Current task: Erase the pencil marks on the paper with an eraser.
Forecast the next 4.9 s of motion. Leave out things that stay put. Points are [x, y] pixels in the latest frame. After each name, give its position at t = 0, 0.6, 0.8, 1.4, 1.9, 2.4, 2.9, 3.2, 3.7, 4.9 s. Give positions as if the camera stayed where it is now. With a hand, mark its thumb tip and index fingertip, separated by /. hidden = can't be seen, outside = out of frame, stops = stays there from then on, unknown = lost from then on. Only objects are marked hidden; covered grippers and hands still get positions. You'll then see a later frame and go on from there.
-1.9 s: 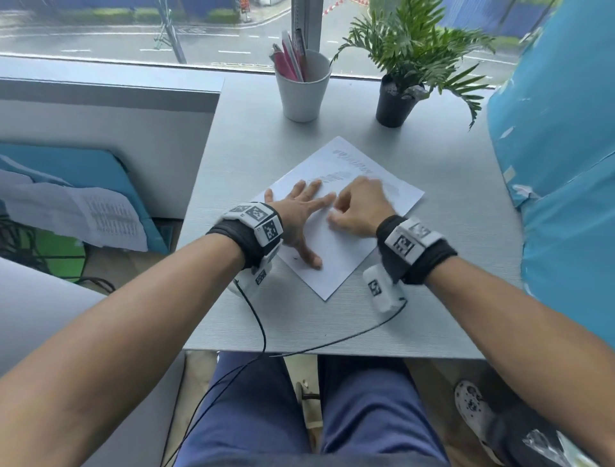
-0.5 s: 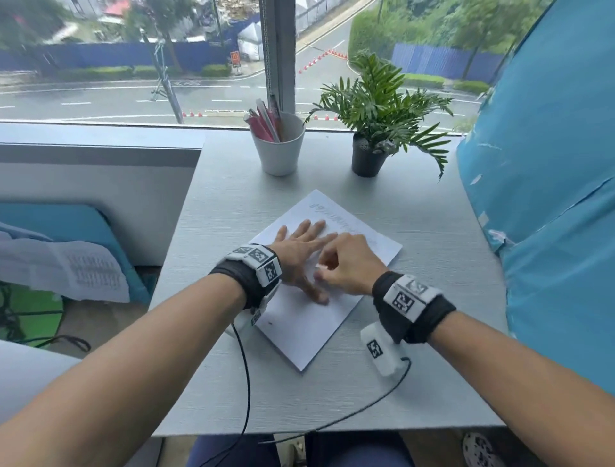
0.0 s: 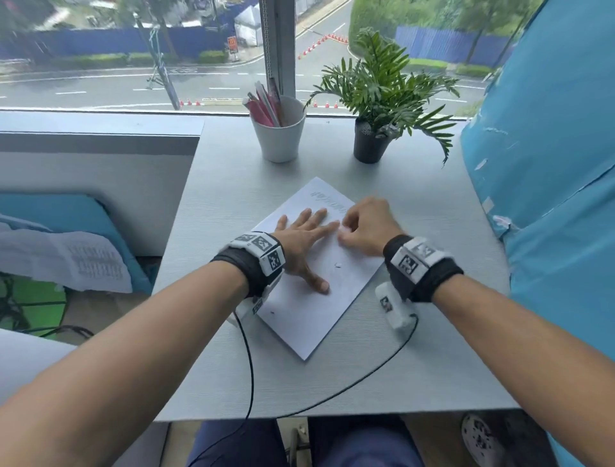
white paper sheet with pencil marks: [311, 262] [311, 262] [311, 262] [311, 262] [311, 262] [311, 262] [311, 262] [311, 262] [311, 262] [317, 283]
small white eraser: [341, 232] [333, 247] [351, 225] [323, 255] [347, 220] [325, 243] [316, 257] [313, 256] [335, 225] [329, 240]
left hand: [328, 292]/[337, 219] [326, 294]/[337, 220] [328, 294]/[337, 220] [329, 295]/[337, 220] [327, 295]/[333, 219] [329, 295]/[331, 218] [330, 296]/[329, 217] [330, 294]/[325, 214] [332, 294]/[323, 214] [310, 310]/[292, 269]
right hand: [340, 236]/[346, 239] [333, 251]/[342, 254] [349, 229]/[355, 233] [327, 262]/[334, 263] [346, 219]/[352, 223] [332, 242]/[338, 246] [318, 260]/[326, 263] [317, 260]/[325, 265] [334, 227]/[342, 231] [331, 248]/[329, 246]

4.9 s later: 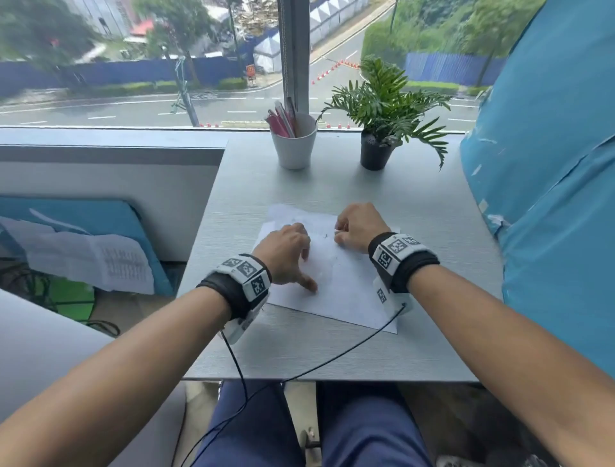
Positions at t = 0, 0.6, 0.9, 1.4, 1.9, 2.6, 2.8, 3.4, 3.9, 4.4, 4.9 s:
small white eraser: [337, 233] [321, 252] [316, 265] [327, 239] [333, 243] [325, 265] [340, 241] [341, 247] [346, 249] [328, 258] [320, 260]
left hand: [320, 292]/[305, 258] [326, 303]/[326, 229] [327, 304]/[326, 229] [327, 302]/[325, 230] [328, 303]/[334, 237] [330, 303]/[333, 235] [330, 302]/[334, 235] [331, 302]/[333, 234] [329, 301]/[333, 234] [331, 303]/[329, 229] [331, 302]/[324, 226]
right hand: [339, 240]/[337, 239] [321, 257]/[327, 259] [316, 271]/[325, 273] [326, 244]/[330, 248] [331, 246]/[336, 246] [326, 269]/[331, 269] [337, 247]/[343, 246] [338, 254]/[343, 255] [341, 254]/[346, 252] [333, 259]/[341, 263] [322, 262]/[329, 264]

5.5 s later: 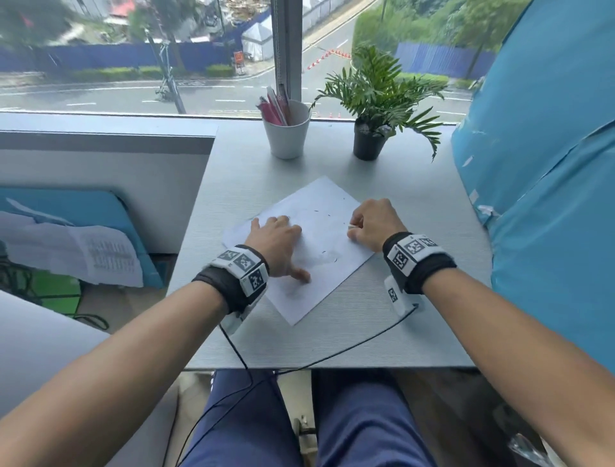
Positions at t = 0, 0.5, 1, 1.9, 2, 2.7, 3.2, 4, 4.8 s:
small white eraser: [351, 228] [339, 245] [339, 254] [346, 229] [331, 253] [345, 225] [337, 236] [321, 251] [318, 263]
left hand: [313, 279]/[298, 232] [314, 291]/[337, 226] [313, 291]/[337, 225] [314, 291]/[338, 226] [314, 293]/[335, 227] [315, 292]/[336, 225] stops
right hand: [351, 234]/[351, 233] [340, 248]/[344, 249] [339, 256]/[344, 255] [343, 234]/[348, 235] [333, 256]/[336, 255] [341, 228]/[347, 228] [336, 240]/[343, 240] [321, 255]/[326, 256] [321, 265]/[328, 269]

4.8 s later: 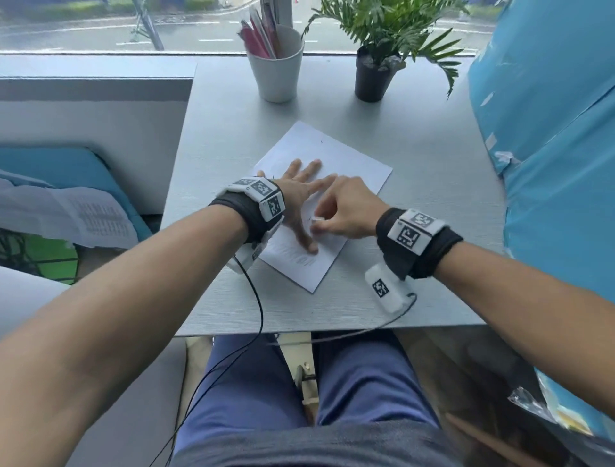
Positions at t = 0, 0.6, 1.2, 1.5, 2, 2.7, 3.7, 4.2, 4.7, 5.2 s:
small white eraser: [316, 221] [353, 195] [353, 189] [354, 189] [335, 189] [302, 225] [318, 203] [326, 197] [327, 196] [327, 207]
left hand: [313, 258]/[333, 175] [316, 255]/[330, 175] [312, 241]/[308, 189] [327, 257]/[341, 212] [304, 264]/[312, 189] [309, 268]/[310, 185] [310, 271]/[315, 188] stops
right hand: [319, 223]/[328, 228] [351, 198]/[356, 197] [348, 195]/[353, 190] [348, 193]/[353, 189] [332, 193]/[333, 189] [307, 227]/[318, 234] [314, 210]/[320, 212] [322, 204]/[328, 204] [325, 202]/[330, 201] [326, 214]/[332, 213]

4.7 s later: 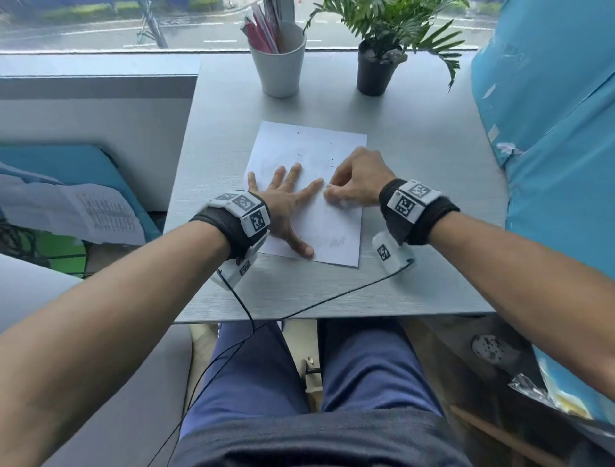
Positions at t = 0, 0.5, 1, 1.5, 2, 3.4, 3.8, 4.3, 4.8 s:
white paper sheet with pencil marks: [303, 191] [303, 191] [304, 194] [303, 197] [305, 198] [277, 206] stops
small white eraser: [329, 188] [329, 199] [347, 193] [352, 192] [351, 193] [354, 200] [346, 213] [329, 242] [330, 234]
left hand: [312, 260]/[319, 179] [313, 261]/[320, 180] [318, 255]/[314, 185] [354, 299]/[371, 247] [331, 248]/[332, 200] [321, 262]/[350, 190] stops
right hand: [327, 193]/[331, 193] [327, 205]/[334, 205] [342, 199]/[344, 194] [346, 195]/[350, 196] [345, 195]/[348, 195] [351, 207]/[356, 210] [345, 215]/[351, 219] [331, 248]/[341, 255] [331, 238]/[338, 241]

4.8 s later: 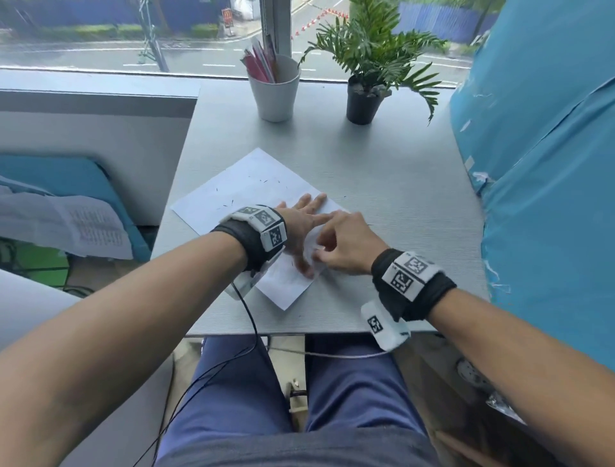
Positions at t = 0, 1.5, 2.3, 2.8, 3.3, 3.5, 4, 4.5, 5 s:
white paper sheet with pencil marks: [267, 221] [267, 221] [267, 221] [267, 221] [267, 221] [266, 222] [289, 205] [327, 213] [327, 214]
small white eraser: [317, 250] [330, 222] [321, 225] [322, 222] [325, 219] [322, 237] [330, 237] [308, 242] [280, 240]
left hand: [308, 280]/[336, 209] [307, 278]/[332, 204] [305, 285]/[331, 204] [306, 285]/[329, 202] [301, 287]/[331, 203] [295, 290]/[332, 208] [257, 254]/[294, 227] [279, 247]/[283, 200] [283, 280]/[277, 204]
right hand: [318, 253]/[325, 257] [328, 225]/[331, 227] [317, 230]/[323, 234] [319, 225]/[321, 229] [322, 224]/[328, 226] [321, 244]/[327, 245] [327, 243]/[330, 240] [304, 247]/[308, 241] [281, 246]/[284, 246]

